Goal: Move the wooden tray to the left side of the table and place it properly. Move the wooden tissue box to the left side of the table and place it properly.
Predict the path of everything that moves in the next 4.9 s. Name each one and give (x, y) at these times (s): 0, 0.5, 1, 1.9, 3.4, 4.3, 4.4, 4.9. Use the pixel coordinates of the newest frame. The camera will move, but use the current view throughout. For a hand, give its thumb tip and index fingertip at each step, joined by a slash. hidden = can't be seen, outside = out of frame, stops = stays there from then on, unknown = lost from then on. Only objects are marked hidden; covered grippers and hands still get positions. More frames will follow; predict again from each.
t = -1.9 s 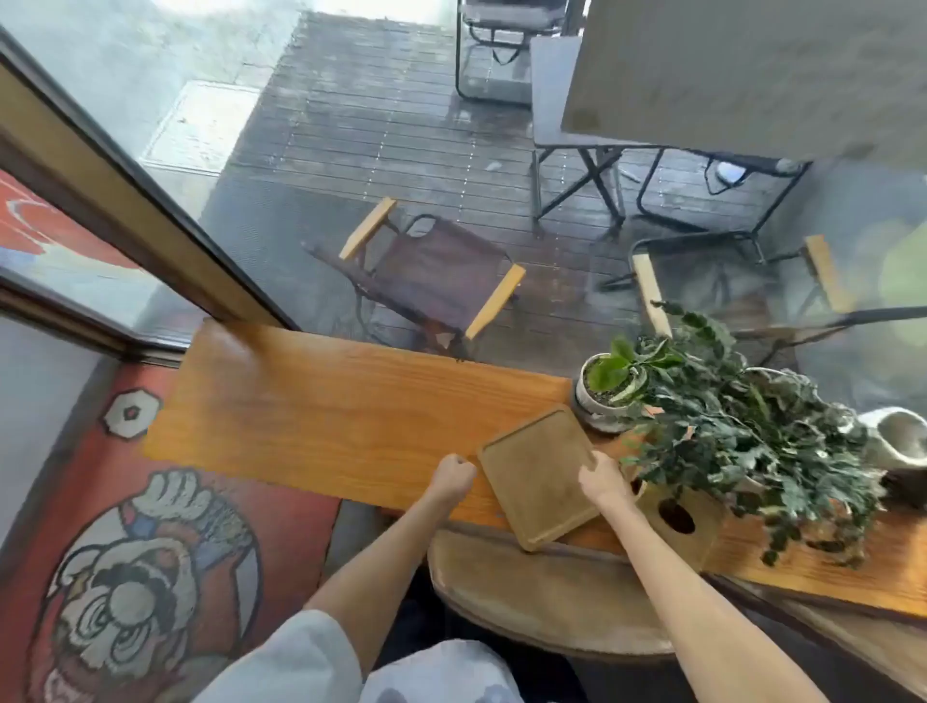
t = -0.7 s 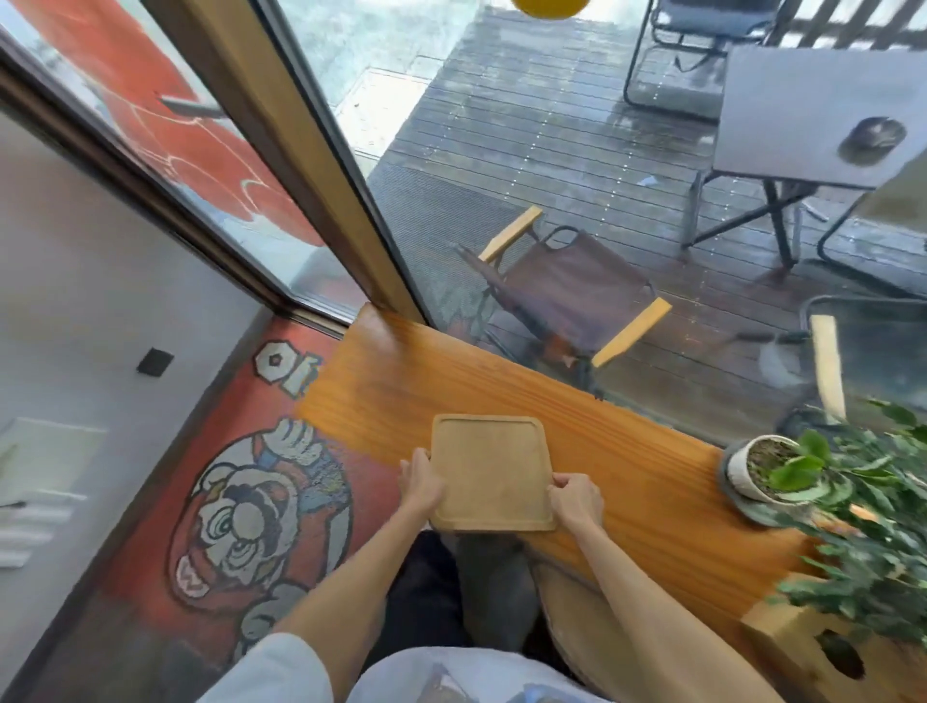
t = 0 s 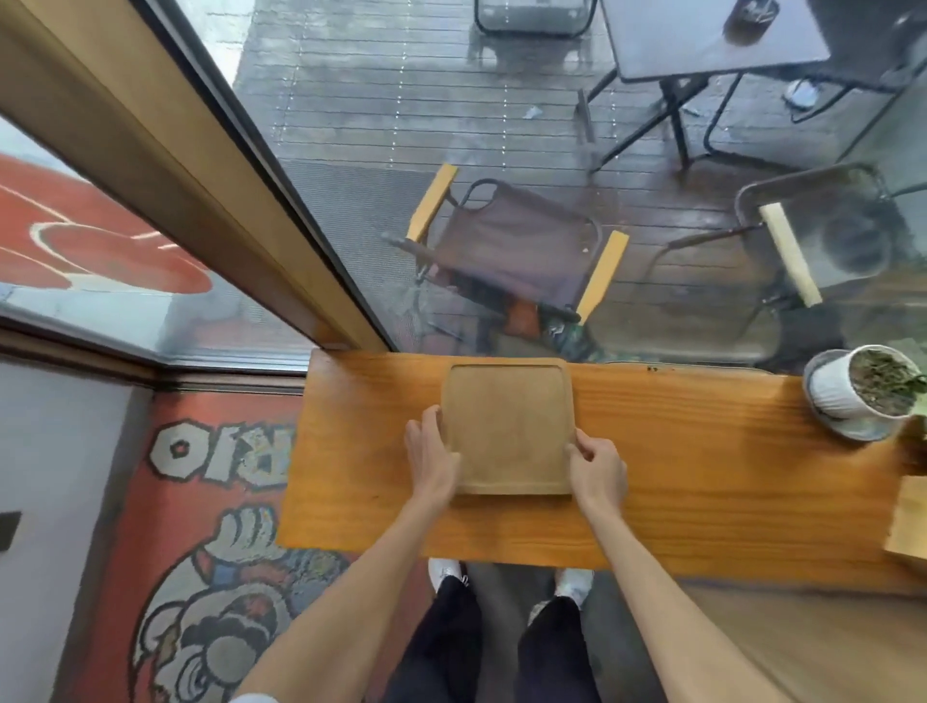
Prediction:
left hand: (443, 459)/(440, 414) (464, 451)/(453, 410) (470, 497)/(461, 437) (467, 497)/(462, 437) (468, 497)/(461, 437) (602, 483)/(588, 447) (699, 483)/(692, 460) outside/(919, 518)
right hand: (574, 444)/(578, 431) (557, 452)/(580, 419) (538, 490)/(554, 441) (536, 495)/(554, 445) (537, 492)/(553, 446) (745, 493)/(725, 505) (868, 516)/(852, 540) outside

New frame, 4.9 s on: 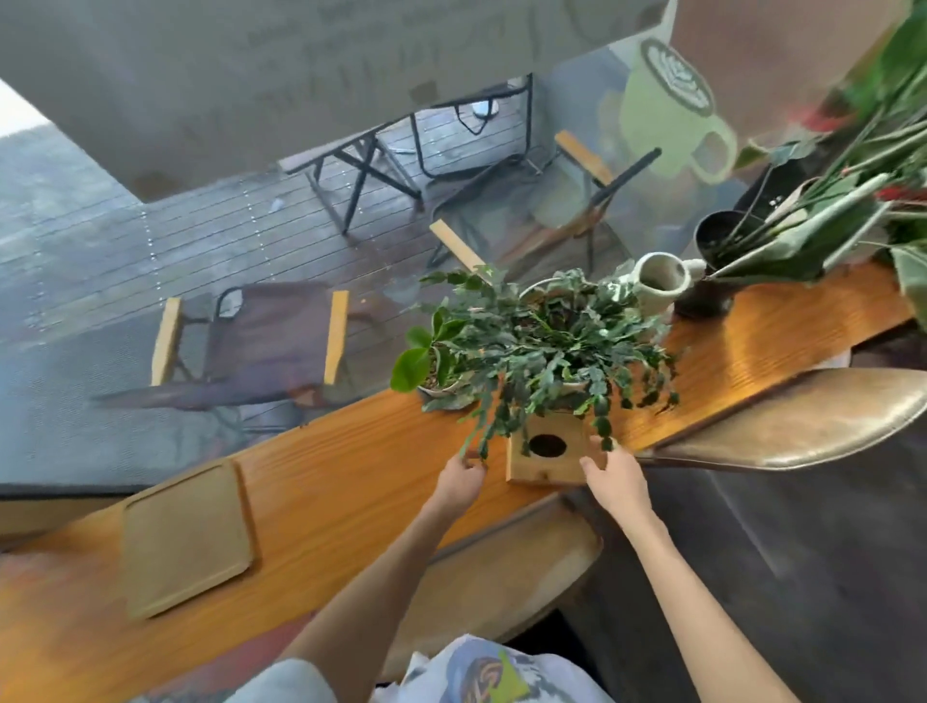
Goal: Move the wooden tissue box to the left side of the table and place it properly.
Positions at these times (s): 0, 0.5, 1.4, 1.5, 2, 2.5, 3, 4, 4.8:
wooden tissue box: (550, 449) (513, 464) outside outside outside outside outside outside outside
left hand: (477, 465)/(478, 459) (487, 462)/(471, 456) outside outside outside outside outside outside outside
right hand: (584, 457)/(596, 444) (536, 478)/(534, 469) outside outside outside outside outside outside/(21, 672) outside/(35, 682)

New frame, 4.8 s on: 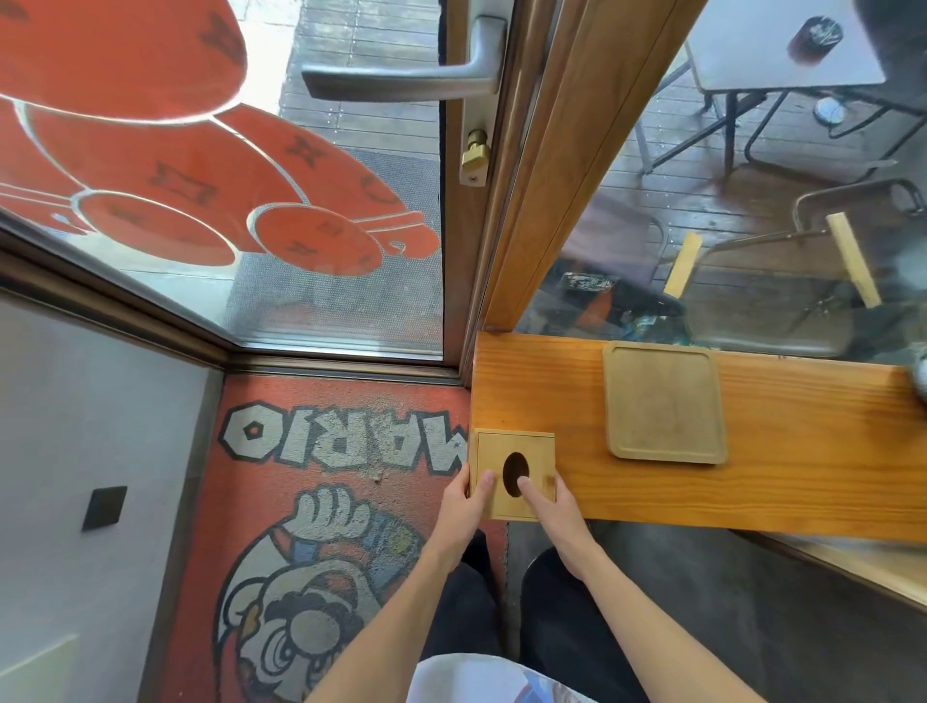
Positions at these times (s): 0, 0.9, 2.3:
right hand: (517, 476)/(533, 461) (574, 473)/(552, 490) (565, 478)/(551, 499)

